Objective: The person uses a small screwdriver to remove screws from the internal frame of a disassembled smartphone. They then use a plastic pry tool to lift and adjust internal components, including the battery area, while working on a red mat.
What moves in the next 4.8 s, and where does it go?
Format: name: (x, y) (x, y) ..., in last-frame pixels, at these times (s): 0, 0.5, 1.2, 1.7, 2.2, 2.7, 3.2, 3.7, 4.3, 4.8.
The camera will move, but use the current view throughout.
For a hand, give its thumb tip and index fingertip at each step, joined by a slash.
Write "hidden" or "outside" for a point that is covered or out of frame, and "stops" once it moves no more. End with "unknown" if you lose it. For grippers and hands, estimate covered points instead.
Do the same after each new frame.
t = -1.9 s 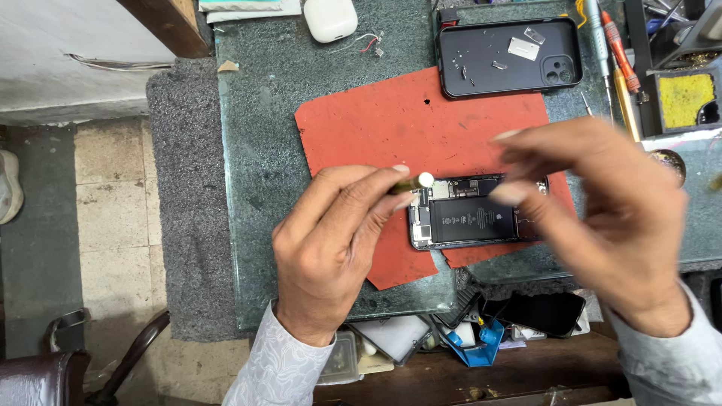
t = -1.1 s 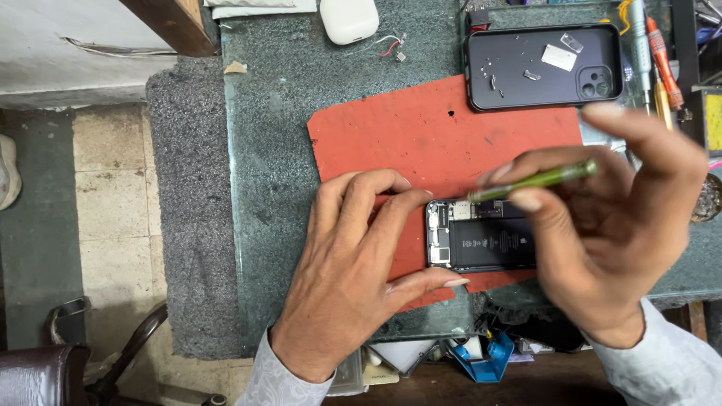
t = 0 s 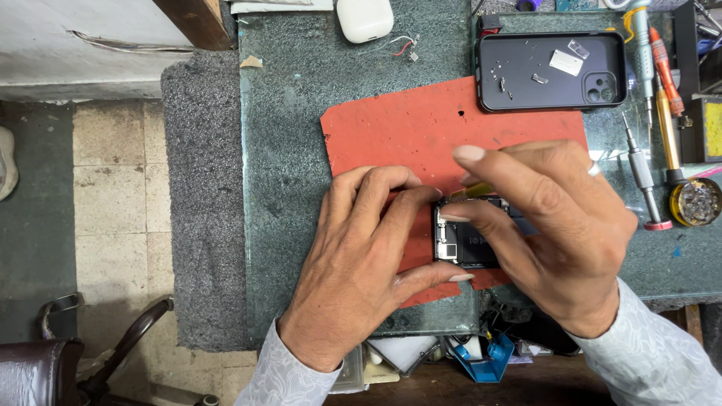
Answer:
green precision screwdriver: (474, 191) (472, 191) (478, 187) (471, 193) (472, 202) (473, 196) (468, 192) (512, 166) (494, 174) (487, 183)
right hand: (448, 206)/(473, 148) (456, 190)/(462, 163) (457, 190)/(465, 153) (473, 184)/(464, 153) (449, 211)/(454, 169) (487, 195)/(463, 159) (450, 202)/(459, 143) (479, 180)/(527, 109) (460, 189)/(494, 121) (458, 194)/(488, 133)

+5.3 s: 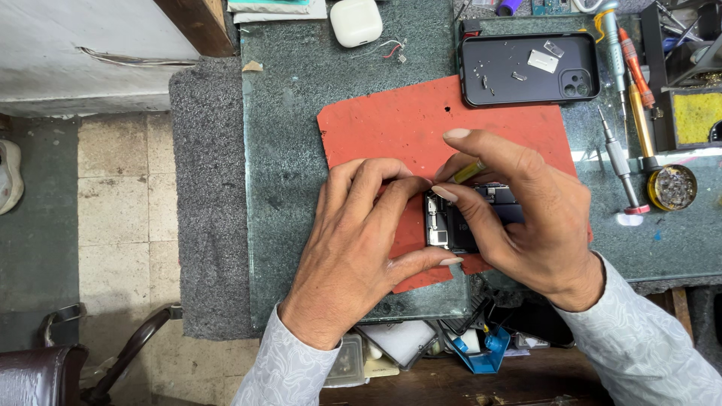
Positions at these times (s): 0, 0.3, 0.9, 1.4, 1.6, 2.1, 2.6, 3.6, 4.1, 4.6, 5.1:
green precision screwdriver: (465, 173) (454, 185) (459, 176) (460, 180) (474, 173) (462, 179) (462, 181) (462, 185) (482, 168) (469, 174) (465, 175)
right hand: (441, 186)/(457, 130) (434, 192)/(443, 153) (454, 185)/(446, 153) (461, 195)/(458, 159) (456, 192)/(452, 163) (467, 194)/(455, 152) (458, 197)/(444, 164) (471, 196)/(448, 153) (459, 180)/(487, 113) (449, 190)/(466, 125) (446, 192)/(461, 132)

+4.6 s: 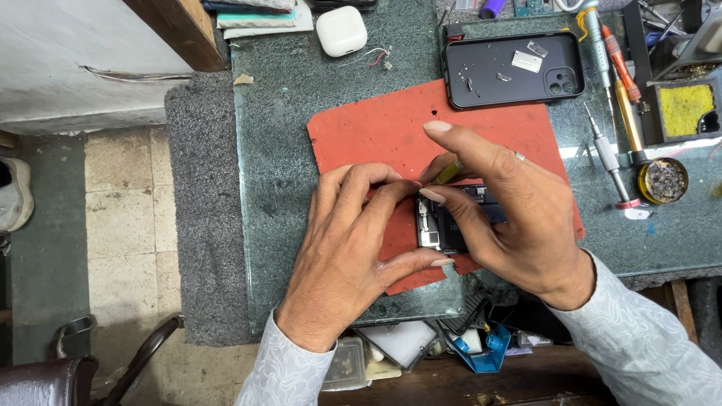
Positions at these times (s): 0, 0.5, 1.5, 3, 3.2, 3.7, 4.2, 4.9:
green precision screwdriver: (448, 174) (445, 175) (446, 185) (369, 166) (373, 164) (378, 167) (376, 166) (373, 162)
gray screwdriver with red cap: (606, 155) (606, 155) (606, 155) (537, 154) (505, 160) (481, 172) (528, 141) (551, 3)
left hand: (445, 270)/(410, 188) (444, 270)/(409, 187) (428, 201)/(423, 164) (384, 176)/(369, 166) (387, 174)/(374, 165) stops
right hand: (432, 191)/(440, 127) (429, 193)/(437, 134) (445, 194)/(450, 140) (526, 161)/(588, 116) (493, 168)/(553, 119) (476, 186)/(521, 132) (519, 147)/(586, 86) (529, 25)/outside

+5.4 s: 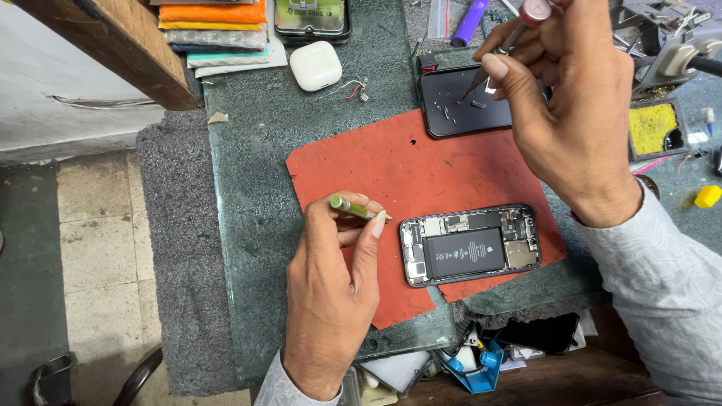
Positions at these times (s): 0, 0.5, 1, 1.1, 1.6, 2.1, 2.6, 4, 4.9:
green precision screwdriver: (355, 209) (356, 210) (356, 210) (355, 210) (356, 208) (355, 209) (362, 212) (409, 233) (450, 298)
gray screwdriver with red cap: (505, 47) (509, 43) (505, 28) (505, 29) (558, 33) (590, 216) (583, 204) (566, 208) (566, 208)
left hand: (377, 221)/(361, 208) (375, 223)/(357, 209) (377, 222)/(360, 209) (377, 222)/(360, 209) (376, 219)/(357, 206) (376, 228)/(358, 206) (376, 229)/(368, 218) (413, 246)/(400, 230) (423, 318)/(401, 225)
right hand: (502, 59)/(533, 4) (474, 65)/(476, 64) (486, 40)/(482, 37) (487, 40)/(481, 35) (539, 31)/(526, 45) (579, 231)/(593, 207) (577, 220)/(601, 203) (541, 214)/(567, 180) (461, 291)/(457, 272)

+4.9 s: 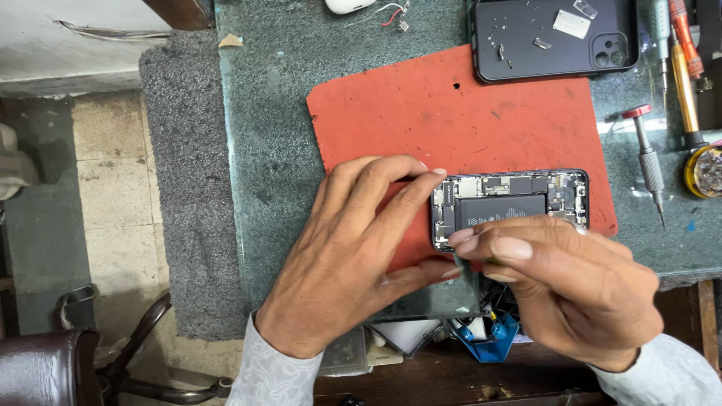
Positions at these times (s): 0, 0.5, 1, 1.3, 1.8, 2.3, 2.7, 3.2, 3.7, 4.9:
green precision screwdriver: (487, 261) (476, 262) (467, 265) (461, 267) (458, 260) (456, 252) (457, 255) (458, 258) hidden hidden
right hand: (499, 254)/(503, 231) (475, 256)/(483, 234) (443, 265)/(437, 241) (441, 299)/(444, 276) (474, 270)/(451, 256) (445, 281)/(449, 262) (456, 295)/(440, 277) (445, 290)/(447, 272) (456, 292)/(438, 275) (488, 258)/(454, 243)

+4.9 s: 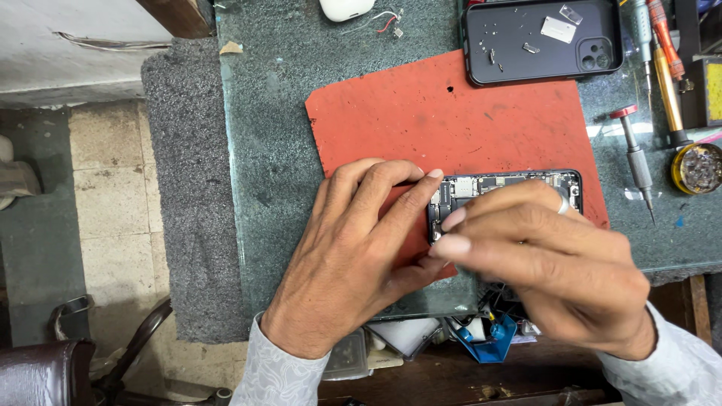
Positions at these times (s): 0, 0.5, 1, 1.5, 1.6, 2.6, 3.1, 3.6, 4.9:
green precision screwdriver: hidden (452, 255) (452, 256) hidden hidden (492, 246) (527, 256) (561, 223) (625, 168)
left hand: (437, 272)/(436, 175) (441, 275)/(438, 173) (437, 277)/(440, 175) (435, 279)/(440, 177) (437, 281)/(442, 177) (445, 273)/(440, 182) (451, 271)/(440, 180) (451, 268)/(441, 178) (454, 265)/(442, 176)
right hand: (486, 254)/(452, 240) (451, 284)/(439, 257) (442, 291)/(434, 272) (461, 268)/(446, 253) (469, 266)/(446, 253) (497, 248)/(493, 204) (532, 257)/(555, 238) (583, 228)/(603, 222) (674, 163)/(709, 125)

